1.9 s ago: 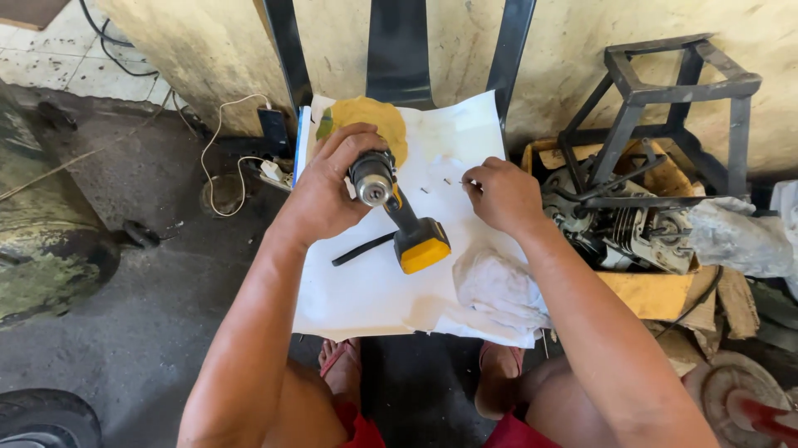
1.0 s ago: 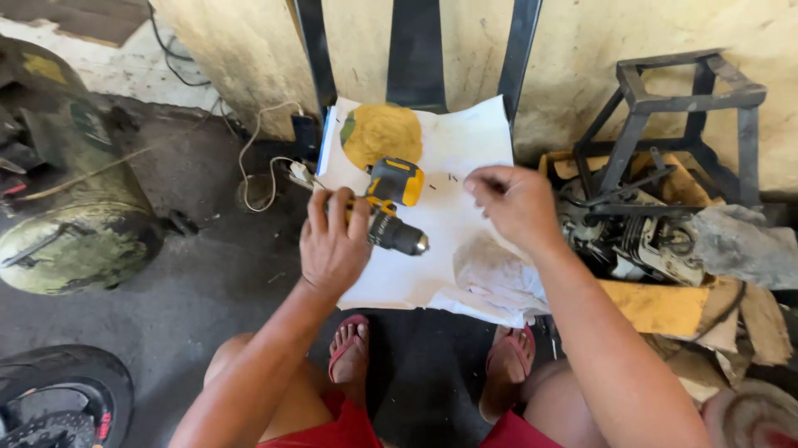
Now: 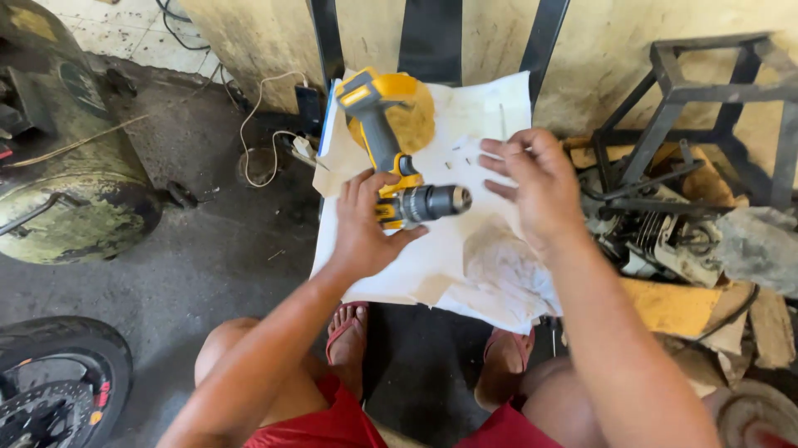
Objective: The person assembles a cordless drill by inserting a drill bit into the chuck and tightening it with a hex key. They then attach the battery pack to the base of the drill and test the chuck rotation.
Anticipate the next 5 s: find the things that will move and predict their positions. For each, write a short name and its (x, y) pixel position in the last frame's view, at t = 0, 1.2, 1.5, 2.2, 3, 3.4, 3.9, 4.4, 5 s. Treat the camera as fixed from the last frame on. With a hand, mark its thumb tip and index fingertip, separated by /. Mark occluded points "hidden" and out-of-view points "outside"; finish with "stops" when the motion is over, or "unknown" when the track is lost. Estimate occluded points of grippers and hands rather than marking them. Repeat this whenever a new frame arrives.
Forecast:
yellow and black cordless drill: (391, 164) (403, 198) (401, 199) (406, 199) (405, 199) (414, 198) (410, 206) stops
small silver hex key: (503, 123) (414, 197) (425, 203) hidden hidden hidden hidden hidden hidden
left hand: (424, 234)/(397, 181) (418, 218)/(413, 203) (425, 207)/(425, 196) (436, 201)/(435, 196) (433, 206)/(434, 201) (436, 207)/(436, 198) (426, 210)/(426, 201) (425, 208)/(429, 200) (436, 208)/(432, 203)
right hand: (509, 147)/(504, 150) (434, 175)/(433, 183) (431, 185)/(443, 185) (426, 183)/(433, 183) (419, 190)/(434, 198) (423, 201)/(439, 197) (411, 192)/(429, 199) (417, 201)/(428, 197) (400, 204)/(427, 227)

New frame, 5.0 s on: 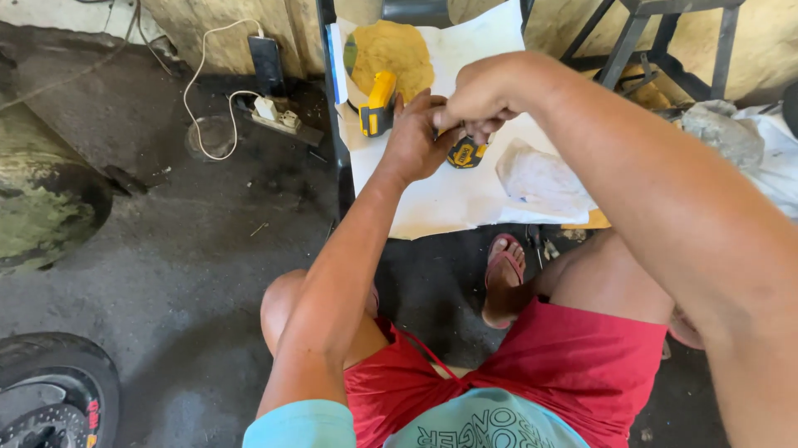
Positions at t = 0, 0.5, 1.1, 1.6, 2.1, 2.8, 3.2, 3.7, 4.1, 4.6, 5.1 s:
right hand: (445, 124)/(476, 143) (474, 116)/(479, 133) (476, 117)/(488, 125) (462, 106)/(474, 115) (454, 106)/(473, 112) (486, 103)/(486, 110) (472, 118)/(472, 123) (469, 116)/(480, 120) (464, 103)/(476, 107) (452, 116)/(468, 110) (467, 104)/(479, 110)

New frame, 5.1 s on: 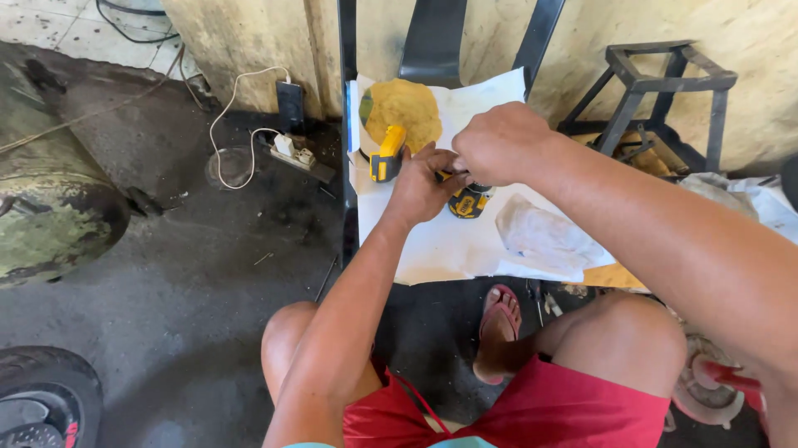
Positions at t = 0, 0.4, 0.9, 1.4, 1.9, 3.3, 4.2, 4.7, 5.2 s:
small silver hex key: hidden hidden hidden hidden hidden hidden (526, 146) (488, 143) (507, 132)
left hand: (470, 181)/(459, 174) (469, 180)/(460, 176) (471, 180)/(462, 177) (461, 180)/(458, 176) (469, 177)/(461, 173) (467, 189)/(460, 181) (453, 143)/(452, 140) (463, 146)/(459, 143) (456, 150)/(463, 147)
right hand: (472, 160)/(483, 166) (465, 169)/(474, 168) (465, 169)/(471, 168) (461, 163)/(466, 164) (474, 160)/(468, 167) (478, 154)/(476, 165) (527, 141)/(519, 136) (479, 152)/(476, 147) (501, 142)/(494, 138)

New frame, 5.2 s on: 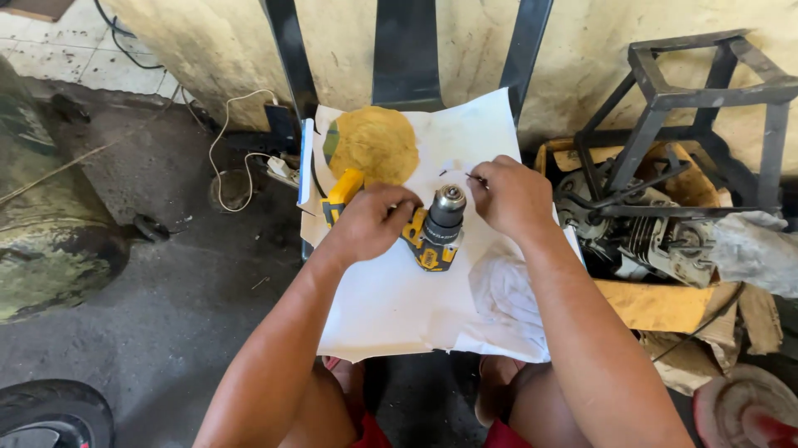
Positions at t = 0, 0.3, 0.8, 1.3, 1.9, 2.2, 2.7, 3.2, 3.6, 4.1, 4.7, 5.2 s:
yellow and black cordless drill: (409, 225) (410, 231) (412, 224) (428, 214) (414, 237) (412, 240) (400, 245) (405, 249) (427, 259) (403, 269) (406, 260) (408, 246)
small silver hex key: (475, 178) (473, 184) (488, 209) stops
left hand: (412, 204)/(422, 198) (408, 260)/(413, 219) (401, 243)/(414, 202) (444, 260)/(406, 168) (415, 214)/(408, 196) (440, 225)/(410, 185) (431, 216)/(406, 185) (415, 186)/(416, 192) (404, 179)/(442, 188) (378, 175)/(426, 183) (378, 170)/(427, 181) (384, 177)/(401, 177)
right hand: (475, 185)/(468, 179) (475, 186)/(470, 183) (501, 158)/(491, 149) (484, 167)/(459, 194) (426, 261)/(459, 182) (432, 259)/(453, 176) (423, 266)/(443, 190) (468, 270)/(472, 170) (462, 271)/(477, 186) (414, 279)/(437, 198) (419, 272)/(444, 187) (453, 259)/(470, 183)

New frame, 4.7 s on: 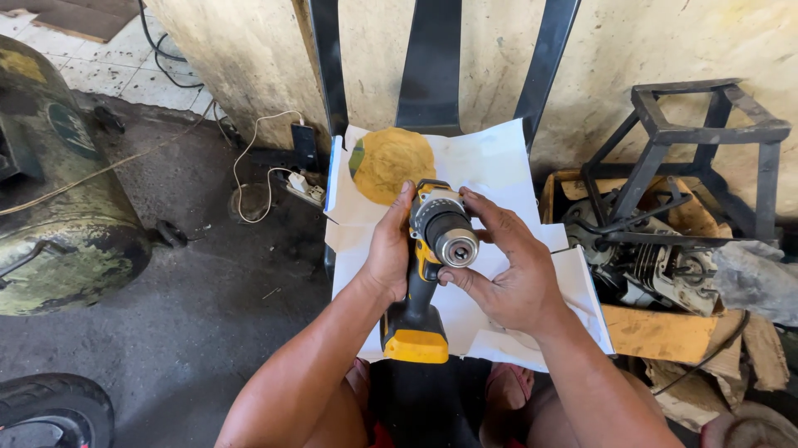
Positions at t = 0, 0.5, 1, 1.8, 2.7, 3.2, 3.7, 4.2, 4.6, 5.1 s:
yellow and black cordless drill: (428, 264) (431, 251) (441, 258) (458, 271) (432, 238) (449, 250) (450, 258) (453, 252) (445, 246) (444, 243)
left hand: (407, 181)/(450, 193) (415, 186)/(427, 189) (435, 242)/(461, 218) (348, 223)/(506, 224) (456, 304)/(452, 193) (485, 335)/(470, 205) (496, 337)/(471, 210) (504, 322)/(472, 220) (507, 300)/(475, 231) (502, 304)/(467, 210)
right hand: (442, 272)/(469, 196) (474, 261)/(491, 194) (491, 261)/(502, 202) (527, 254)/(531, 213) (564, 174)/(553, 98) (471, 121)/(443, 68) (534, 120)/(500, 67) (548, 227)/(496, 204) (554, 248)/(496, 227) (531, 241)/(502, 206)

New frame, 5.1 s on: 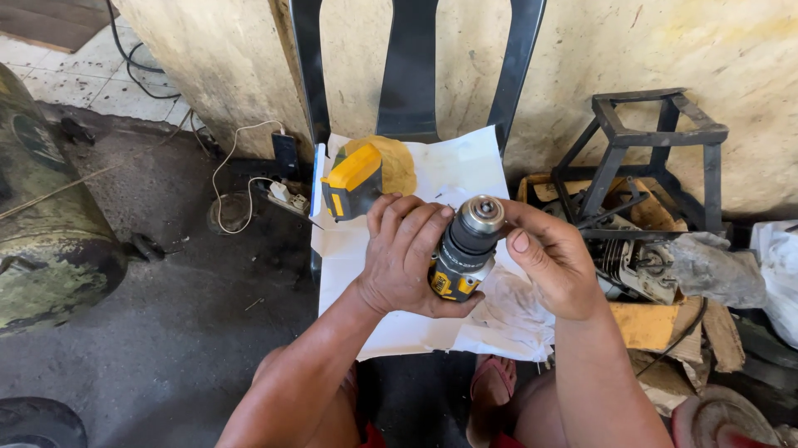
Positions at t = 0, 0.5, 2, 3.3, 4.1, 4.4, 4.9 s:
yellow and black cordless drill: (430, 239) (407, 226) (442, 239) (445, 229) (455, 247) (456, 247) (456, 254)
left hand: (486, 295)/(450, 207) (454, 306)/(407, 189) (406, 210)/(415, 193) (374, 187)/(404, 179) (415, 225)/(422, 222) (421, 211)/(413, 221) (421, 231)/(421, 231)
right hand: (510, 233)/(482, 202) (495, 239)/(485, 199) (494, 277)/(488, 229) (526, 237)/(530, 165) (522, 265)/(525, 174) (518, 257)/(525, 174) (534, 260)/(516, 173)

